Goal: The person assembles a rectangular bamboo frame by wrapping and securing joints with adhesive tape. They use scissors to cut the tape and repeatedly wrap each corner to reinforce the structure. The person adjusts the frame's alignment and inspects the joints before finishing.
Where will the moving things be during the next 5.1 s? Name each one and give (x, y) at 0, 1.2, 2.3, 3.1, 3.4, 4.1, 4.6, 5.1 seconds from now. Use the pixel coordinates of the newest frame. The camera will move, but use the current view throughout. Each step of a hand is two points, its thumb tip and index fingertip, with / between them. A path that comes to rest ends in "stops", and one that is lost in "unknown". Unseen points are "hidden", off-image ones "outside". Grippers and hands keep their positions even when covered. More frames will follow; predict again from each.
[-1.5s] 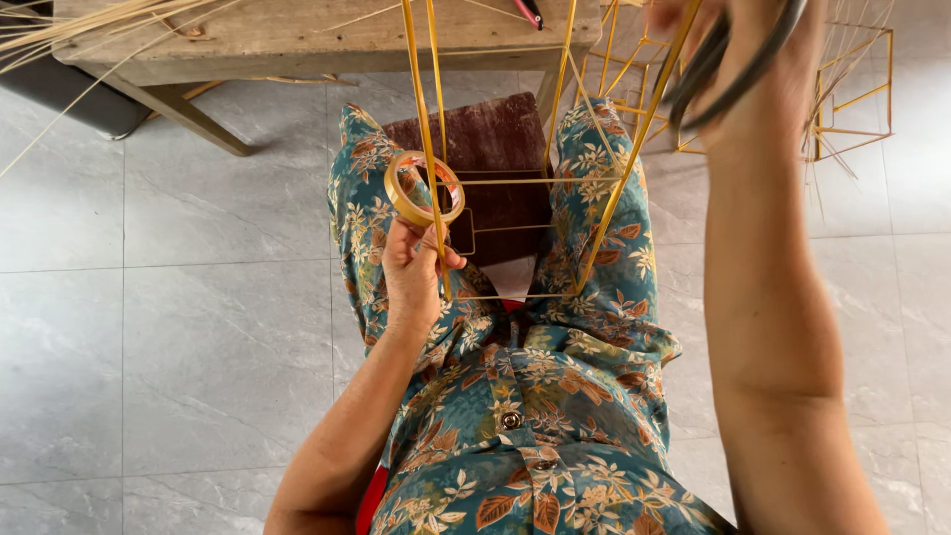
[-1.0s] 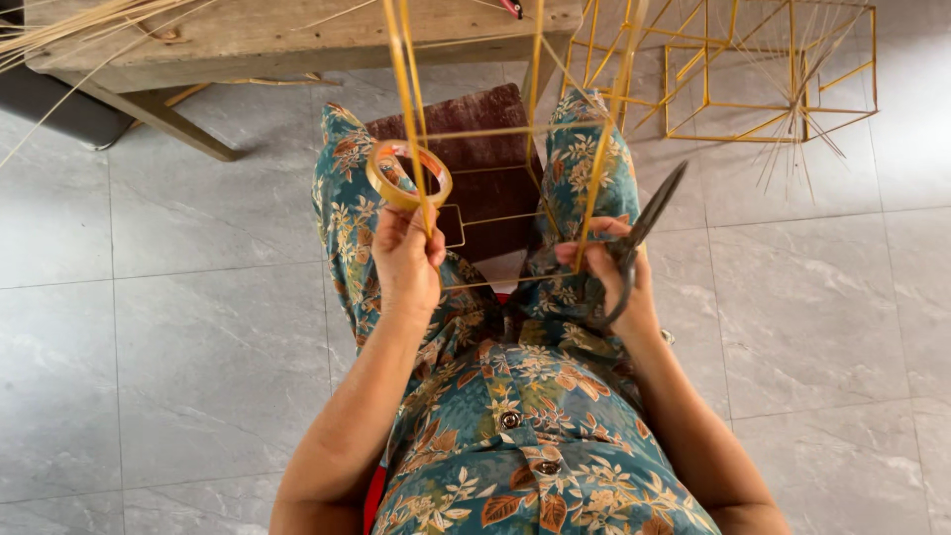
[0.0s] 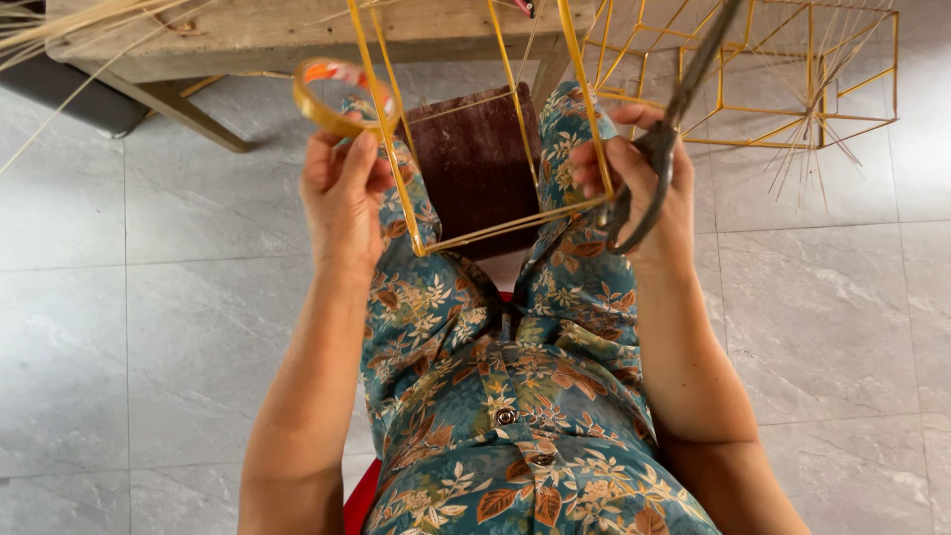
rectangular bamboo frame: (483, 111) (464, 134) (499, 138) (496, 132) (483, 124) (488, 115) (484, 85) (488, 75)
roll of yellow tape: (345, 98) (472, 271) (690, 206) (642, 194) (649, 199) (646, 205) (665, 206) (662, 198)
large dark metal scissors: (664, 134) (599, 255) (793, 193) (730, 184) (731, 184) (732, 191) (732, 192) (739, 222)
left hand: (365, 138)/(356, 119) (385, 252)/(376, 227) (442, 242)/(438, 227) (487, 245)/(505, 213) (500, 240)/(501, 228) (612, 221)/(598, 207) (640, 210)/(640, 194) (626, 211)/(639, 191)
right hand: (618, 143)/(625, 118) (535, 287)/(532, 228) (705, 217)/(742, 157) (670, 201)/(697, 160) (667, 203)/(688, 165) (670, 208)/(688, 166) (665, 210)/(701, 163) (672, 254)/(715, 204)

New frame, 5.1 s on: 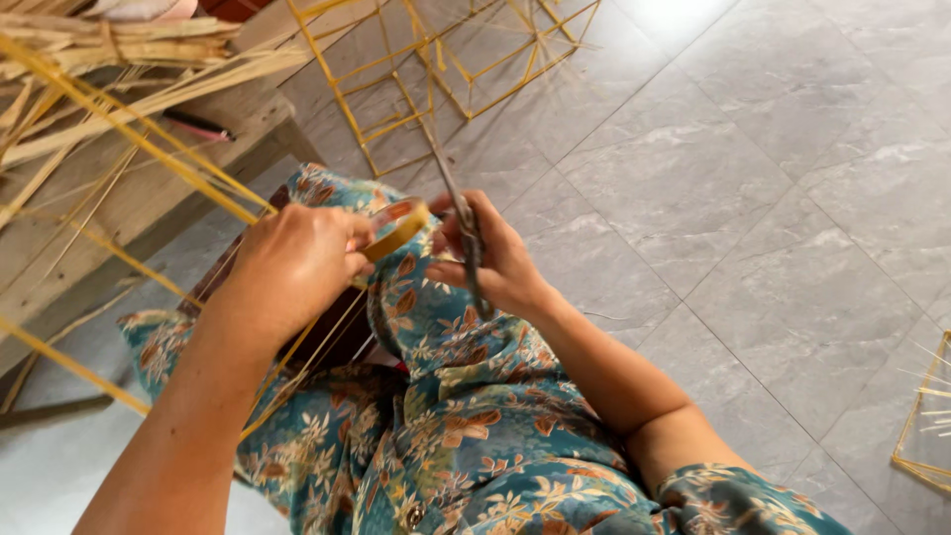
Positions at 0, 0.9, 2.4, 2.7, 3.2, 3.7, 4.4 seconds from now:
rectangular bamboo frame: (141, 253) (159, 286) (86, 267) (107, 354) (150, 363) (150, 376) (131, 373)
roll of yellow tape: (392, 230) (403, 213) outside outside outside outside (275, 420)
large dark metal scissors: (459, 208) (438, 310) (349, 265) (335, 210) (240, 169) (384, 227) (379, 335)
left hand: (369, 265)/(371, 238) (378, 259)/(376, 227) outside outside outside outside (127, 487)/(97, 485)
right hand: (428, 275)/(433, 207) (421, 354)/(422, 328) (302, 289)/(305, 275) (275, 239)/(282, 212) (104, 135)/(131, 135) (331, 267)/(334, 184) (331, 406)/(321, 338)

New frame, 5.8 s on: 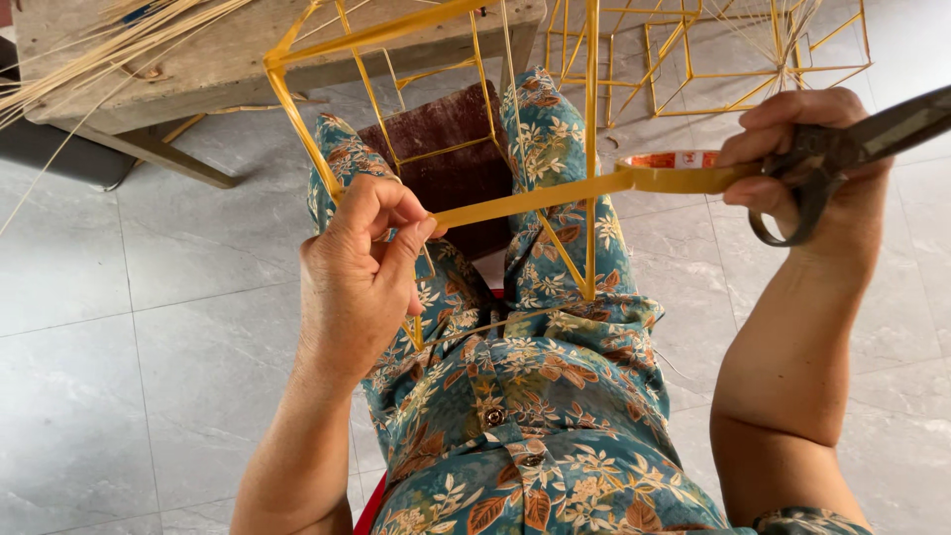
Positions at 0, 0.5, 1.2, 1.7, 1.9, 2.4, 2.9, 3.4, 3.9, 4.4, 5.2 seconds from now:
rectangular bamboo frame: (453, 156) (454, 147) (453, 147) (445, 143) (442, 143) (443, 128) (435, 130) (439, 141) (435, 133) (461, 149) (441, 113)
roll of yellow tape: (687, 172) (636, 166) (637, 174) (628, 191) (622, 198) (645, 199) (649, 173) (666, 181) (703, 149) (501, 28) (212, 244)
large dark metal scissors: (835, 153) (751, 141) (749, 153) (740, 173) (737, 176) (745, 189) (742, 247) (617, 289) (615, 272) (682, 213) (632, 15)
left hand: (427, 218)/(414, 217) (425, 238)/(429, 206) (547, 246)/(544, 191) (560, 209)/(562, 188) (563, 218)/(558, 214) (631, 191)/(650, 165) (617, 162)/(616, 166) (618, 169)/(643, 173) (646, 150)/(668, 147) (462, 122)/(452, 72) (243, 347)/(219, 322)
right hand: (733, 186)/(775, 124) (672, 173)/(690, 123) (674, 180)/(690, 132) (666, 196)/(685, 146) (662, 200)/(682, 150) (664, 212)/(689, 160) (679, 297)/(698, 228) (597, 327)/(586, 285) (589, 294)/(580, 266) (606, 203)/(638, 184) (562, 17)/outside

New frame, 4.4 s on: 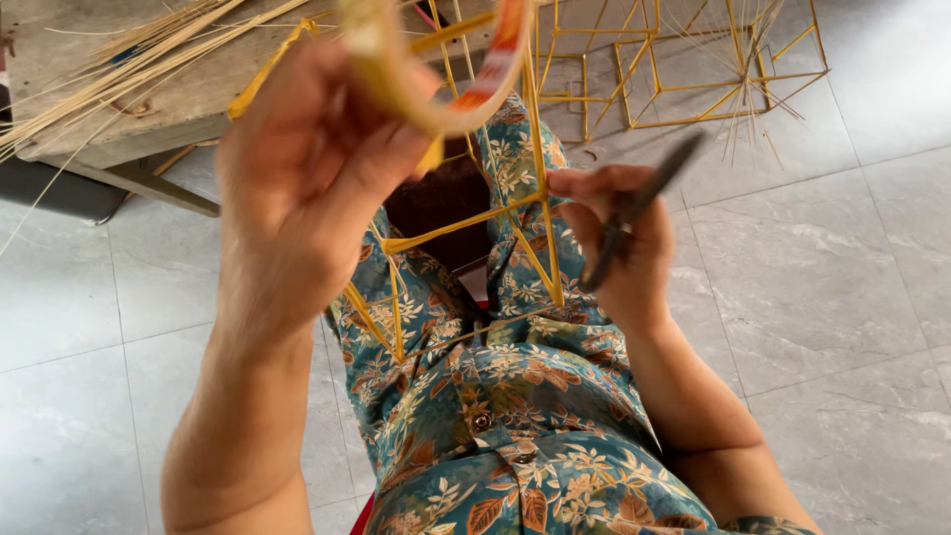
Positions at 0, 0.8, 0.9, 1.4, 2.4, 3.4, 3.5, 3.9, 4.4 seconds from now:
rectangular bamboo frame: (431, 163) (408, 131) (404, 139) (387, 160) (401, 152) (436, 165) (434, 162) (429, 167) (426, 163)
roll of yellow tape: (438, 52) (196, 259) (246, 281) (469, 375) (429, 309) (654, 213) (650, 208) (618, 201) (614, 213)
large dark metal scissors: (636, 211) (569, 37) (574, 46) (565, 323) (535, 287) (767, 225) (760, 220) (712, 205) (704, 204)
left hand: (411, 134)/(399, 91) (227, 356)/(205, 333) (251, 379)/(229, 346) (391, 414)/(404, 383) (328, 295)/(307, 301) (379, 303)/(351, 299) (380, 300)/(349, 296) (386, 314)/(350, 278) (450, 294)/(450, 266)
right hand: (567, 207)/(593, 187) (508, 41)/outside (530, 46)/(541, 1) (527, 378)/(514, 303) (486, 324)/(476, 269) (688, 250)/(731, 181) (679, 247)/(723, 181) (642, 236)/(671, 175) (636, 233)/(661, 184)

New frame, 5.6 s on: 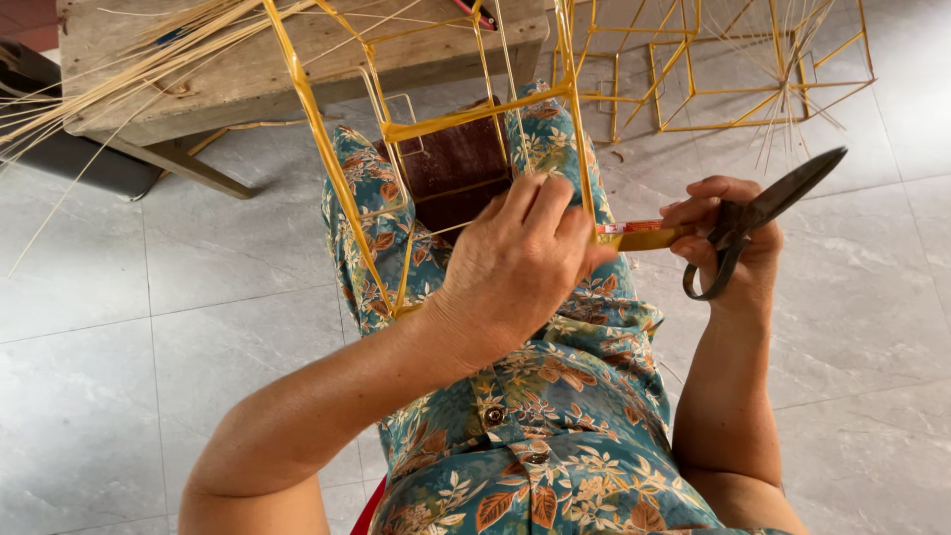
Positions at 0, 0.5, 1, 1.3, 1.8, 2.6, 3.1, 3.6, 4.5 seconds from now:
rectangular bamboo frame: (438, 149) (428, 154) (424, 165) (428, 161) (429, 169) (423, 104) (452, 82) (476, 63) (454, 35)
roll of yellow tape: (639, 235) (651, 225) (662, 237) (669, 244) (675, 96) (172, 179) (203, 146) (291, 158) (509, 155)
large dark metal scissors: (747, 218) (764, 250) (626, 351) (621, 330) (674, 304) (644, 228) (676, 60) outside (630, 132)
left hand: (609, 257)/(571, 230) (632, 237)/(624, 228) (625, 228)/(640, 234) (625, 235)/(633, 245) (656, 140)/(645, 119) (242, 254)/(217, 253) (251, 225)/(230, 211) (307, 243)/(292, 215) (363, 114)/(345, 89)
right hand: (671, 241)/(701, 192) (686, 265)/(753, 210) (605, 394)/(595, 343) (607, 371)/(593, 324) (623, 296)/(645, 284) (570, 207)/(596, 189) unknown

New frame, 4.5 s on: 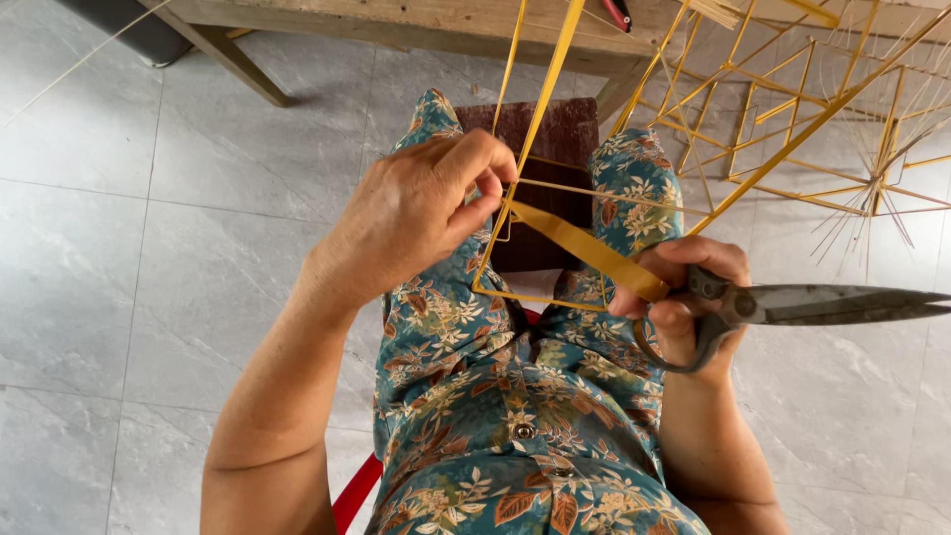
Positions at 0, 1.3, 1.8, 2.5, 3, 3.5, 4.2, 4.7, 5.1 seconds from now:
rectangular bamboo frame: (609, 141) (587, 165) (582, 149) (590, 140) (601, 138) (594, 124) (582, 138) (592, 115) (590, 122)
roll of yellow tape: (617, 267) (742, 269) (741, 226) (719, 217) (709, 216) (708, 211) (627, 215) (572, 160) (563, 145)
large dark metal scissors: (743, 305) (826, 326) (799, 280) (793, 249) (786, 241) (798, 222) (710, 166) (650, 108) (696, 118)
left hand: (498, 191)/(496, 173) (500, 176)/(487, 150) (515, 172)/(500, 132) (590, 185)/(601, 166) (674, 204)/(698, 167) (653, 215)/(650, 197) (586, 247)/(539, 245) (518, 131)/(527, 120) (491, 131)/(491, 124)
right hand: (663, 316)/(679, 251) (743, 301)/(808, 263) (732, 258)/(789, 230) (723, 240)/(772, 204) (726, 234)/(756, 206) (726, 231)/(759, 185) (658, 225)/(644, 147) (581, 149)/(609, 91) (615, 173)/(633, 92)

